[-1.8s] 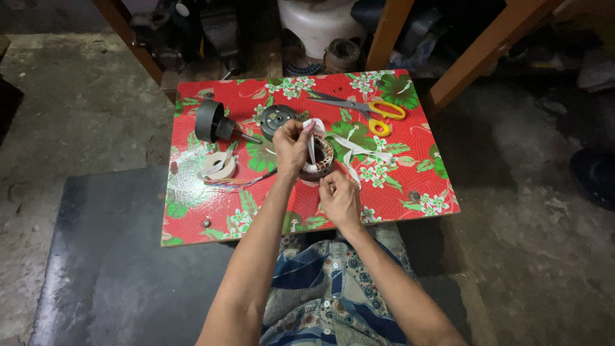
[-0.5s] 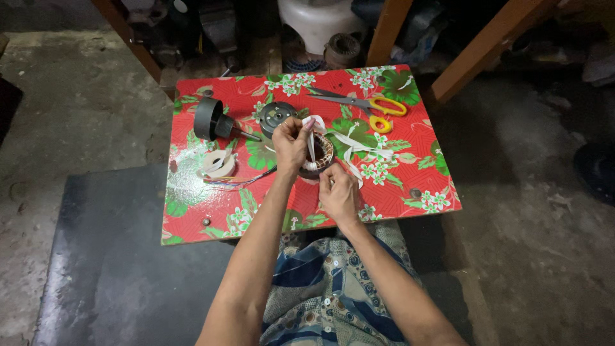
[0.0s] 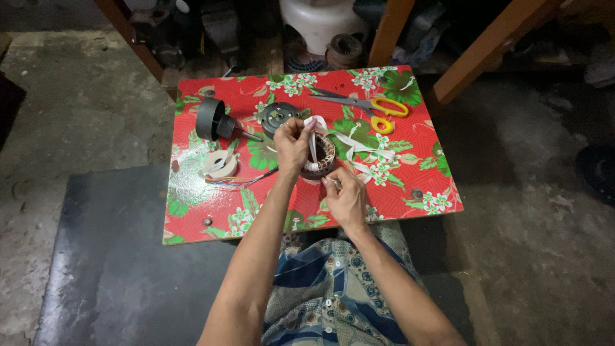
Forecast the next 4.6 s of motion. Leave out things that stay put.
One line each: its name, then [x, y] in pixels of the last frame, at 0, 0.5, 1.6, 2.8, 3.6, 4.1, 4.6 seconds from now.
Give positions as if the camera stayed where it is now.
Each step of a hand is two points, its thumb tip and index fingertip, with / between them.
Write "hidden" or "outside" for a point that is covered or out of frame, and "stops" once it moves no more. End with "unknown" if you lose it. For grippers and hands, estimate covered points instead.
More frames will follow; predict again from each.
long white cloth tape strip: [332, 135] [332, 134] [331, 134] [316, 121] [315, 121] [317, 121] [324, 127]
right hand: [326, 180]/[330, 180] [325, 177]/[329, 180] [325, 172]/[330, 171] [324, 150]/[320, 141] [323, 157]/[315, 150] [320, 154]/[317, 152] [343, 72]/[341, 72]

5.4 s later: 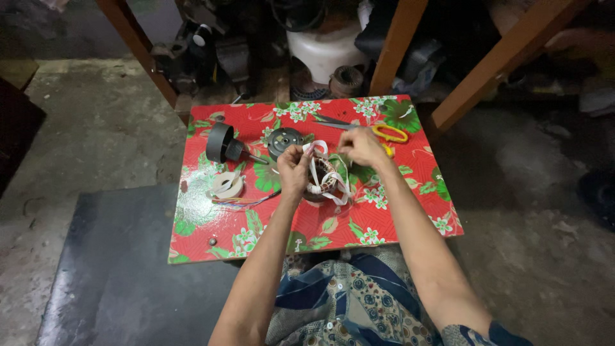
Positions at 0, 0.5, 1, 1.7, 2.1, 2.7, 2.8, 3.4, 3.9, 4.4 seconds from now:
long white cloth tape strip: [327, 165] [324, 164] [352, 123] [354, 146] [325, 201] [332, 202] [332, 202] [329, 159] [337, 181] [336, 183]
left hand: [310, 148]/[310, 152] [310, 149]/[310, 153] [310, 149]/[309, 154] [311, 149]/[309, 155] [312, 151]/[311, 155] [315, 152]/[315, 152] [318, 155]/[318, 153] [322, 166]/[322, 164] [325, 172]/[327, 168] [325, 177]/[327, 173]
right hand: [342, 150]/[343, 146] [321, 155]/[320, 135] [386, 107]/[383, 105] [375, 149]/[365, 144] [339, 182]/[339, 183] [341, 169]/[345, 165] [337, 162]/[341, 157] [355, 88]/[359, 84] [349, 150]/[339, 140] [338, 177]/[329, 172]

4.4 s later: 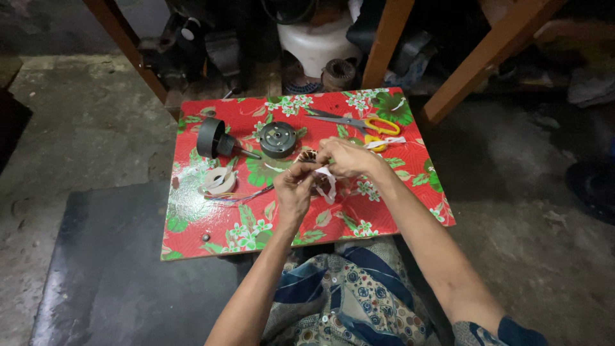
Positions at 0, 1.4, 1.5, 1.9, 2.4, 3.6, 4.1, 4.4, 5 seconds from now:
long white cloth tape strip: [329, 177] [329, 173] [328, 174] [334, 172] [328, 179] [320, 187] stops
left hand: [317, 171]/[320, 167] [324, 197]/[321, 194] [325, 201]/[322, 199] [325, 210]/[321, 208] [318, 199]/[314, 193] [321, 201]/[321, 198] [316, 202]/[315, 202] [309, 200]/[310, 200] [315, 197]/[315, 197]
right hand: [331, 171]/[322, 166] [345, 138]/[352, 133] [338, 159]/[344, 163] [320, 188]/[323, 192] [319, 176]/[325, 183] [321, 185]/[313, 179] [324, 178]/[320, 173] stops

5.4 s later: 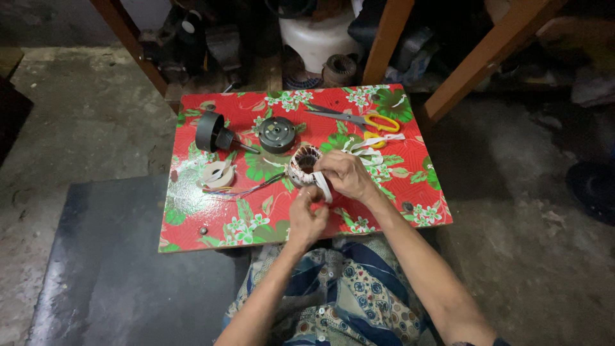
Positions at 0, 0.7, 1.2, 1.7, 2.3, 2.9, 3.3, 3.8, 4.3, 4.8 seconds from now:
long white cloth tape strip: [322, 184] [325, 184] [324, 183] [321, 184] [319, 180] [312, 147] [307, 137] [306, 135] [307, 133] [305, 154]
left hand: [322, 207]/[321, 200] [308, 187]/[311, 167] [310, 183]/[317, 171] [309, 181]/[314, 173] [311, 181]/[315, 175] [310, 184]/[315, 174] [312, 185]/[317, 174] [316, 181]/[317, 174] [312, 145]/[310, 140] [302, 139]/[297, 142]
right hand: [323, 172]/[319, 169] [328, 178]/[320, 173] [327, 177]/[321, 173] [324, 172]/[327, 162] [314, 150]/[320, 147] [312, 112]/[317, 108] [301, 97]/[307, 97] [298, 94]/[302, 96] [300, 93]/[298, 98] [316, 141]/[318, 141]

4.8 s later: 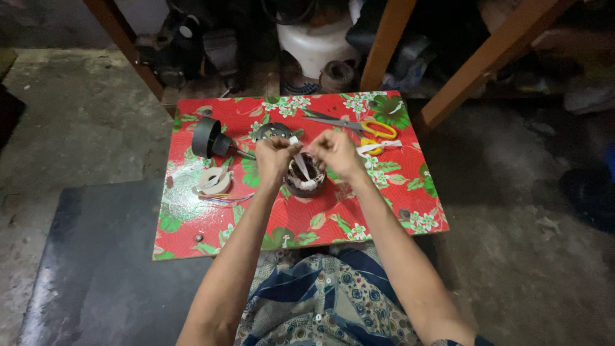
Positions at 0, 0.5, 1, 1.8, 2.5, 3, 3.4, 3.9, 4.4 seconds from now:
left hand: [297, 146]/[292, 149] [295, 138]/[289, 129] [300, 135]/[290, 133] [311, 179]/[308, 175] [314, 176]/[308, 164] [312, 172]/[306, 170] [305, 157]/[303, 153] [301, 149]/[302, 147] [315, 174]/[294, 145]
right hand: [311, 148]/[314, 149] [299, 176]/[308, 165] [307, 165]/[308, 157] [307, 161]/[310, 160] [305, 158]/[309, 155] [309, 153]/[309, 153] [307, 175]/[304, 161] [305, 174]/[308, 169] [303, 163]/[309, 164]

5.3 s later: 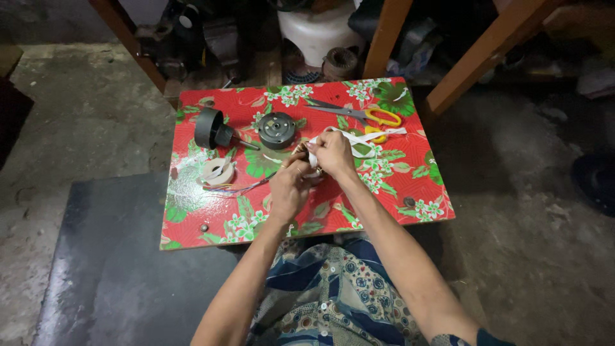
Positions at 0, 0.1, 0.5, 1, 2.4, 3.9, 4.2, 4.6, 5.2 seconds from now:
left hand: [314, 179]/[313, 168] [313, 179]/[313, 168] [311, 183]/[307, 172] [311, 171]/[306, 168] [311, 176]/[306, 175] [312, 156]/[310, 159] [311, 152]/[306, 161] [307, 151]/[307, 153] [308, 149]/[304, 144]
right hand: [308, 145]/[316, 149] [307, 145]/[317, 150] [307, 148]/[316, 153] [307, 148]/[310, 147] [307, 140]/[315, 149] [313, 151]/[315, 143] [313, 166]/[317, 150] [313, 162]/[315, 149] [317, 159]/[326, 150]

